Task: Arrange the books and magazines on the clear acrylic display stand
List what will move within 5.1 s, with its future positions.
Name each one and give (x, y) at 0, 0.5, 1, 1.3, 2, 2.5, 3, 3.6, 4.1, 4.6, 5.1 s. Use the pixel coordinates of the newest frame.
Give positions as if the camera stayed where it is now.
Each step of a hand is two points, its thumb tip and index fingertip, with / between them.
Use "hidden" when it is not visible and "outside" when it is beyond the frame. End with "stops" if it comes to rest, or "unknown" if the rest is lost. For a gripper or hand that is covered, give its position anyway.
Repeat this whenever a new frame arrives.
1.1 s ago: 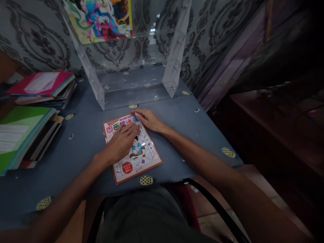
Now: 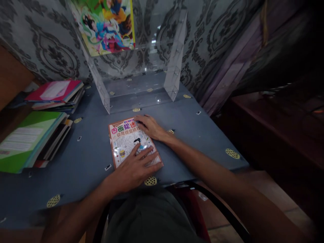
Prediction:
brown-bordered picture puzzle book: (134, 146) (131, 146) (131, 148) (122, 149) (121, 149) (121, 151) (122, 151) (129, 149) stops
left hand: (151, 171)/(161, 165) (127, 177)/(143, 171) (122, 150)/(123, 146) (123, 149)/(124, 147) (124, 145)/(125, 149) (129, 143)/(130, 143) (130, 141)/(131, 144) (110, 141)/(113, 136) stops
right hand: (138, 124)/(131, 121) (145, 158)/(141, 143) (148, 161)/(144, 146) (128, 181)/(120, 158) (128, 179)/(118, 166) (128, 181)/(119, 169) (130, 183)/(122, 165) (128, 168)/(125, 160) (124, 178)/(119, 163) (139, 168)/(134, 155) (138, 166)/(134, 156)

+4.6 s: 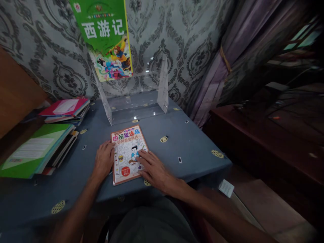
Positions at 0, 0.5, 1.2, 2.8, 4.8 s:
brown-bordered picture puzzle book: (131, 153) (130, 153) (132, 152) (132, 139) (128, 134)
left hand: (113, 148)/(116, 145) (112, 148)/(116, 144) (112, 148)/(115, 144) (114, 121)/(125, 124) (120, 136)/(115, 135)
right hand: (140, 171)/(135, 159) (138, 169)/(135, 160) (135, 136)/(136, 127) (137, 130)/(133, 130) (144, 133)/(140, 130)

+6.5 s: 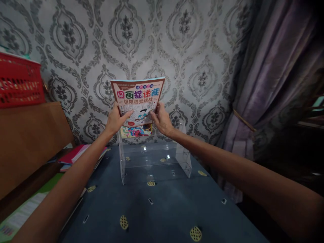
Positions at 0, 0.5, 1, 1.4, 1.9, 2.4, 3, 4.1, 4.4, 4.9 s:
brown-bordered picture puzzle book: (138, 104) (138, 102) (138, 100) (137, 105) (135, 110) (133, 113) (135, 115) stops
right hand: (150, 112)/(151, 106) (149, 109)/(150, 102) (148, 111)/(147, 108) (148, 115)/(147, 115) (146, 118)/(148, 119) (146, 119)/(150, 121) (147, 116)/(149, 111) (145, 118)/(145, 119) (147, 110)/(146, 115) (147, 109)/(147, 116)

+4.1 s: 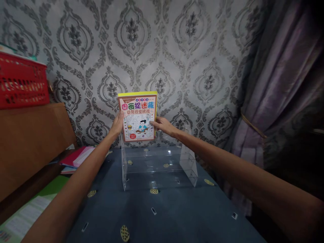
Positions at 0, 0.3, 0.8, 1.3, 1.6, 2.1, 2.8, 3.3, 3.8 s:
right hand: (149, 122)/(149, 123) (151, 113)/(150, 119) (151, 112)/(151, 120) (152, 115)/(151, 121) (154, 120)/(152, 120) (155, 124)/(153, 121) (151, 154)/(146, 150) (138, 212)/(135, 209) (135, 222)/(134, 218)

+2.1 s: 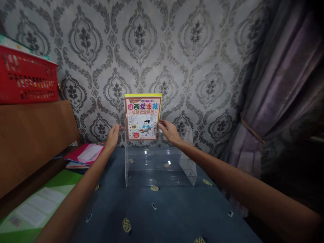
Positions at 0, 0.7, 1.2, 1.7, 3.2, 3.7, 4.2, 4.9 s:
left hand: (118, 123)/(123, 127) (107, 170)/(112, 171) (110, 179)/(115, 182) (112, 182)/(116, 186) (127, 131)/(130, 128) (129, 127)/(128, 123) (128, 107)/(131, 108) (127, 106)/(128, 99)
right hand: (158, 124)/(157, 121) (154, 152)/(149, 148) (139, 205)/(136, 203) (137, 214)/(136, 211) (155, 130)/(152, 126) (156, 127)/(155, 122) (154, 125)/(154, 121) (153, 126)/(154, 116)

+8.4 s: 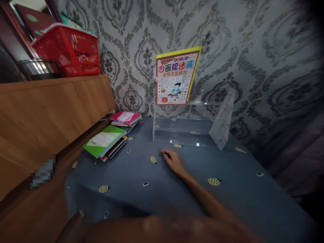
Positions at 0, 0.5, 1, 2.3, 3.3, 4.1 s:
green-bordered picture puzzle book: (104, 140) (104, 140) (104, 140) (128, 155) (147, 153) (156, 167)
right hand: (164, 154)/(159, 153) (165, 156)/(160, 153) (165, 154)/(160, 153) (158, 161)/(153, 149) (171, 162)/(169, 167) (172, 172)/(174, 180)

